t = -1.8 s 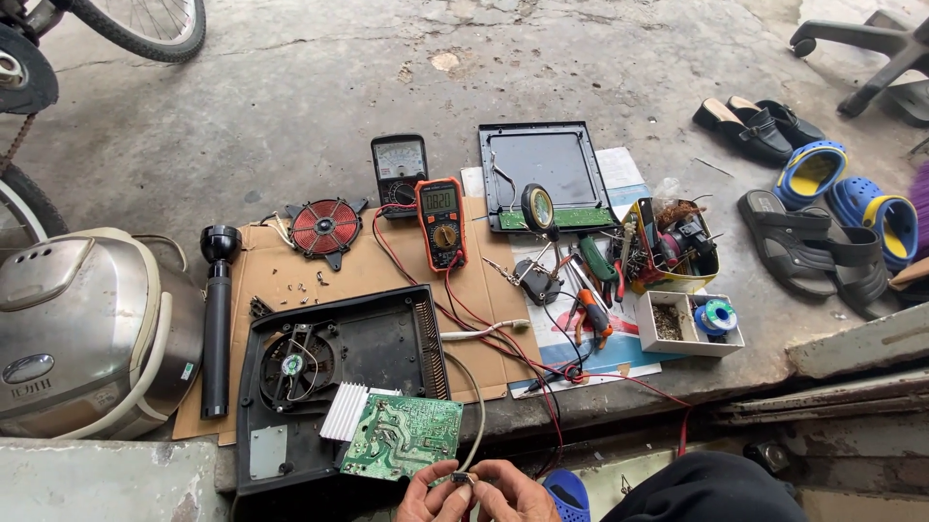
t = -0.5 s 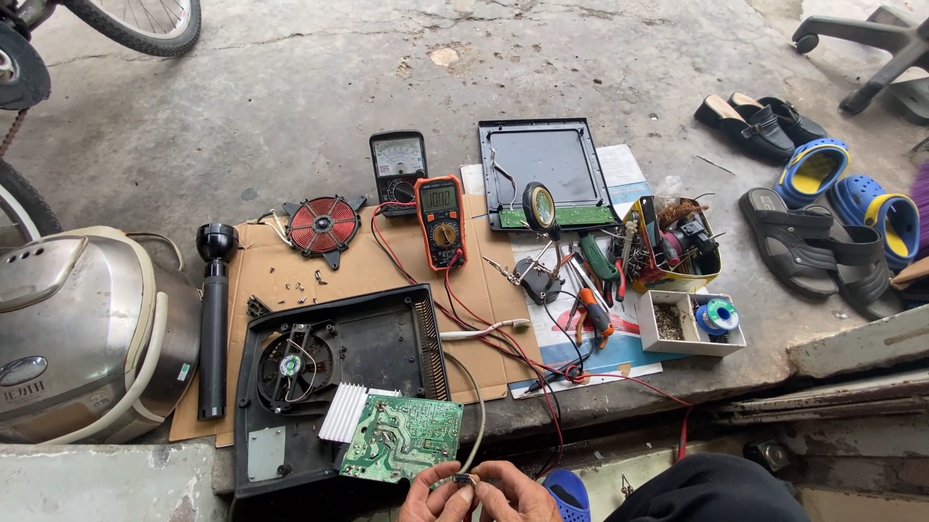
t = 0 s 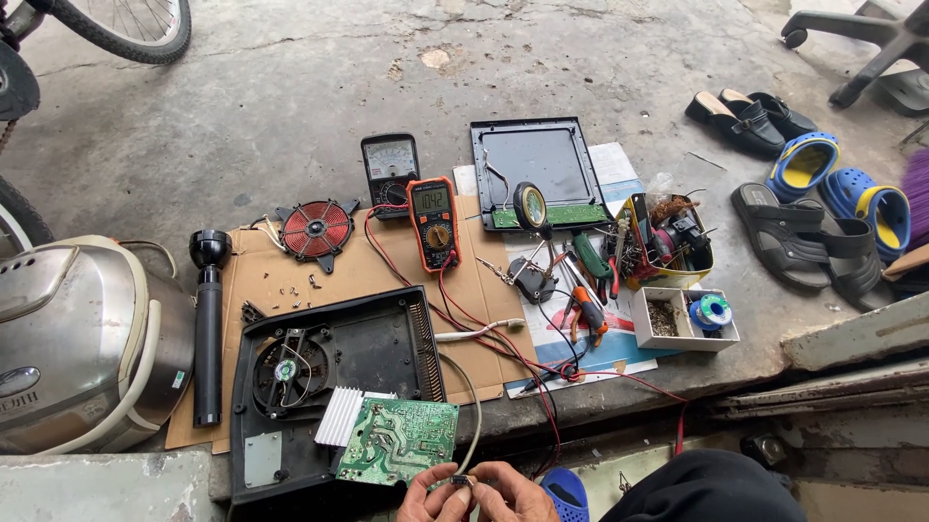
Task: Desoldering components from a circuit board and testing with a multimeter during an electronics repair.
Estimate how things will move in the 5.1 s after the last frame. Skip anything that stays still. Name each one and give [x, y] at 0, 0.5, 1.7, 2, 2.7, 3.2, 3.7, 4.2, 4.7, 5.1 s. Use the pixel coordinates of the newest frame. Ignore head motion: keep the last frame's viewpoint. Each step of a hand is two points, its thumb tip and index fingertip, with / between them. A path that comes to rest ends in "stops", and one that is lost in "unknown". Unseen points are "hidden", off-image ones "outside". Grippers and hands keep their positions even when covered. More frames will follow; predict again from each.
small black capacitor: [459, 480] [458, 480] [458, 479] [459, 479] [459, 477] [459, 478] [456, 448] [466, 407] [476, 371] [476, 371]
red multimeter probe: hidden hidden [465, 520] [466, 520] [465, 520] [466, 521] [472, 493] [544, 349] [538, 369] [538, 369]
black multimeter probe: hidden hidden hidden hidden hidden hidden hidden [553, 355] [560, 381] [560, 381]
left hand: [460, 493]/[450, 470] [461, 494]/[450, 470] [459, 495]/[451, 470] [460, 495]/[451, 469] [460, 495]/[451, 468] [461, 495]/[453, 469] [464, 465]/[460, 433] [473, 388]/[472, 379] [351, 417]/[339, 407] [394, 472]/[388, 487]
right hand: [480, 490]/[472, 479] [481, 491]/[472, 479] [481, 489]/[473, 480] [482, 488]/[472, 481] [482, 486]/[472, 479] [484, 488]/[473, 479] [469, 516]/[464, 493] [536, 365]/[541, 365] [515, 408]/[512, 404] [444, 454]/[448, 448]

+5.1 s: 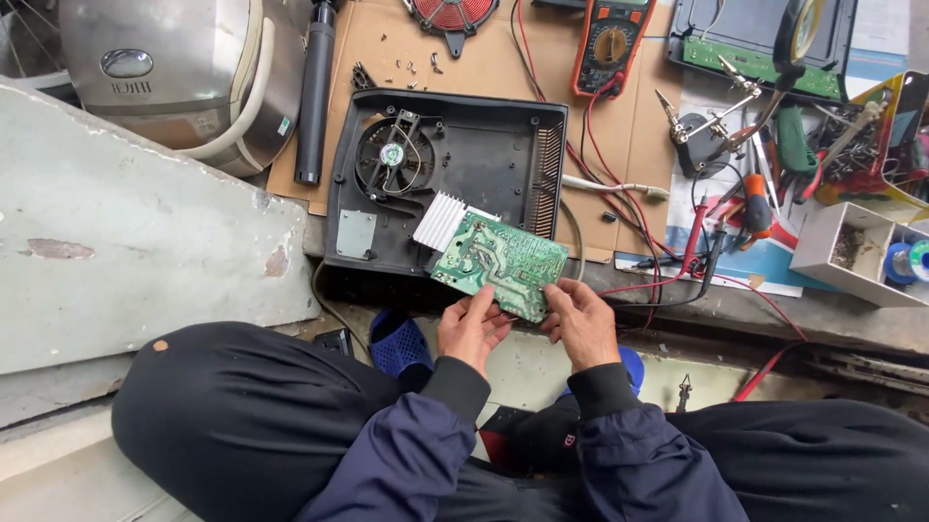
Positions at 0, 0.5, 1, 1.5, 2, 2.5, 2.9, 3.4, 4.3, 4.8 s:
green circuit board with heatsink: [496, 264] [516, 268] [516, 281] [512, 288] [512, 290] [512, 289] [510, 292] [513, 294] [510, 258] [479, 255]
left hand: [493, 287]/[479, 298] [501, 278]/[491, 297] [552, 314]/[525, 273] [553, 325]/[524, 283] [551, 326]/[526, 285] [552, 323]/[524, 287] [546, 327]/[521, 289] [550, 332]/[522, 285] [538, 292]/[537, 258] [493, 322]/[496, 292]
right hand: [549, 289]/[551, 285] [576, 294]/[578, 285] [596, 306]/[590, 284] [588, 311]/[582, 290] [583, 317]/[581, 293] [579, 319]/[577, 295] [578, 318]/[578, 293] [578, 318]/[580, 289] outside [808, 501]/[784, 509]

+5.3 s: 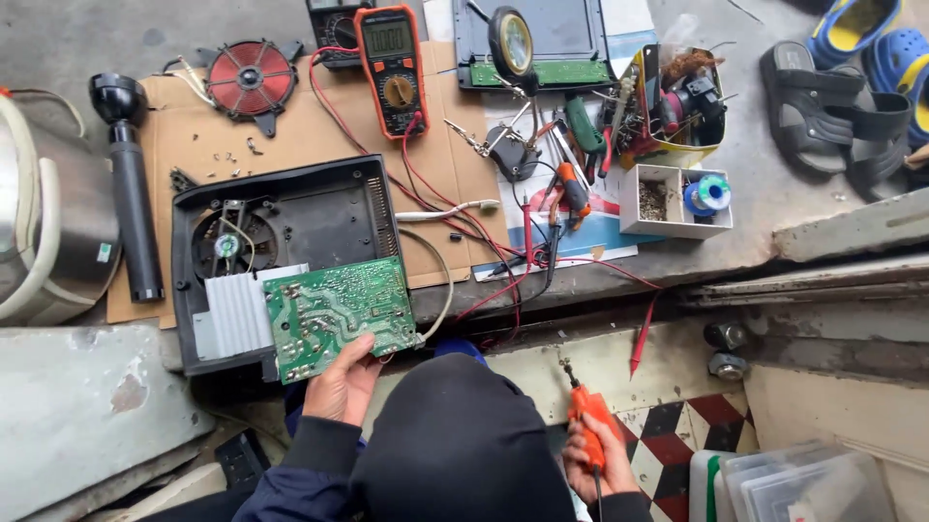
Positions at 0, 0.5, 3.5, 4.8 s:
green circuit board with heatsink: [337, 316] [352, 307] [345, 290] [338, 317]
orange soldering gun: [592, 421] [731, 332] outside [723, 225]
left hand: [361, 345]/[369, 335] [373, 333]/[368, 317] [382, 312]/[376, 299] [373, 345]/[361, 318]
right hand: [588, 415]/[574, 409] [622, 380]/[626, 336] outside [673, 252]/[683, 260]

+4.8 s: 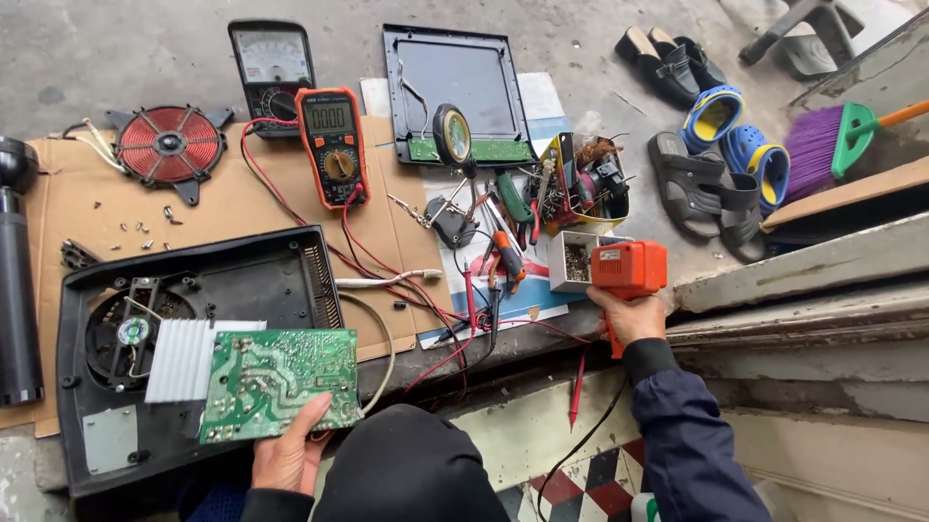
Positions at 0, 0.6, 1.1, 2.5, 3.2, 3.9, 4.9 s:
green circuit board with heatsink: [279, 384] [305, 371] [311, 370] stops
orange soldering gun: [629, 268] [523, 396] [493, 416] [483, 428] stops
left hand: [320, 411]/[304, 383] [338, 400]/[324, 374] [341, 399]/[336, 380] [348, 395]/[326, 376] stops
right hand: [594, 294]/[602, 300] [481, 418]/[500, 364] [448, 447]/[462, 404] [440, 455]/[456, 405] [435, 459]/[451, 407] [435, 463]/[449, 409] [436, 469]/[449, 413]

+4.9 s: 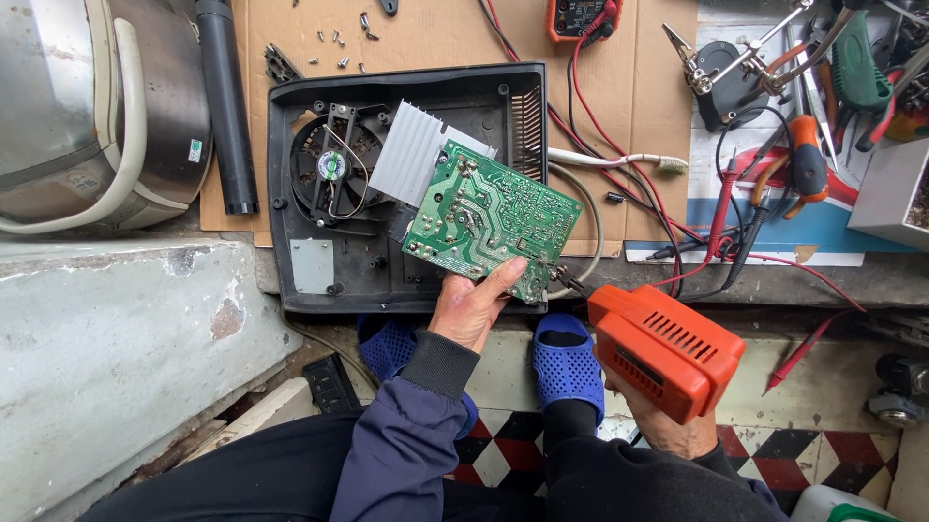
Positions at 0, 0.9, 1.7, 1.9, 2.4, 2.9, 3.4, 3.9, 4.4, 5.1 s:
orange soldering gun: [666, 348] [673, 348] [672, 352] [671, 349] [680, 355] [671, 347] [675, 346] [685, 348] [679, 345] [675, 344]
left hand: [534, 261]/[506, 225] [533, 261]/[503, 224] [537, 262]/[506, 224] [539, 263]/[509, 229] [518, 273]/[506, 229] [518, 273]/[503, 226] [517, 273]/[506, 227] [518, 272]/[507, 228] [530, 257]/[505, 224] [523, 261]/[503, 226]
right hand: [600, 366]/[634, 313] [613, 366]/[649, 312] [610, 365]/[641, 312] [610, 365]/[639, 312] [616, 378]/[649, 320] [609, 368]/[640, 312] [611, 370]/[641, 313] [620, 370]/[654, 307] [612, 364]/[648, 306] [611, 365]/[641, 311]

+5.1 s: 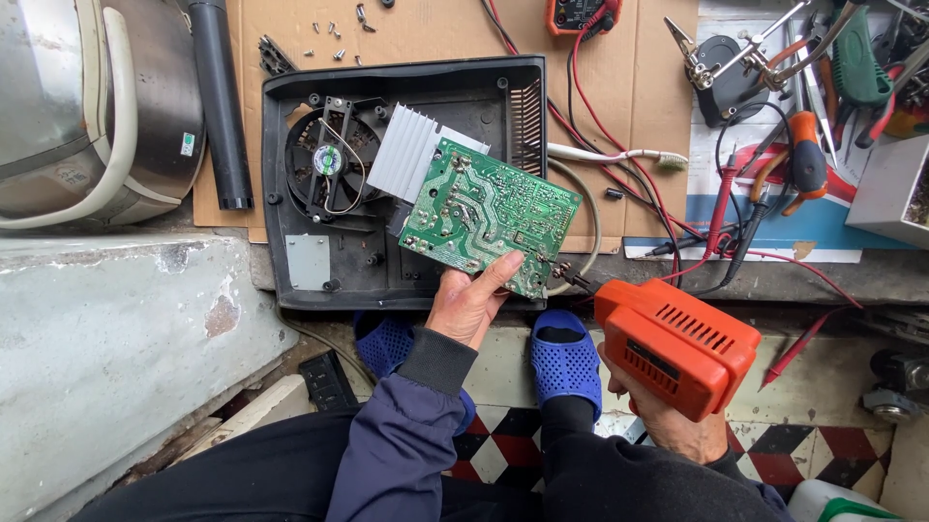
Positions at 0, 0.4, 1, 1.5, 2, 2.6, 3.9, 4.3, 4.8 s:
orange soldering gun: [676, 344] [677, 349] [684, 346] [709, 344] [687, 342] [681, 342] [675, 341] [679, 339] [688, 344]
right hand: [612, 365]/[642, 311] [615, 369]/[648, 311] [617, 360]/[654, 311] [630, 353]/[674, 302] [616, 355]/[656, 304] [613, 354]/[648, 306] [610, 356]/[644, 306] [612, 355]/[650, 300] [617, 356]/[645, 312]

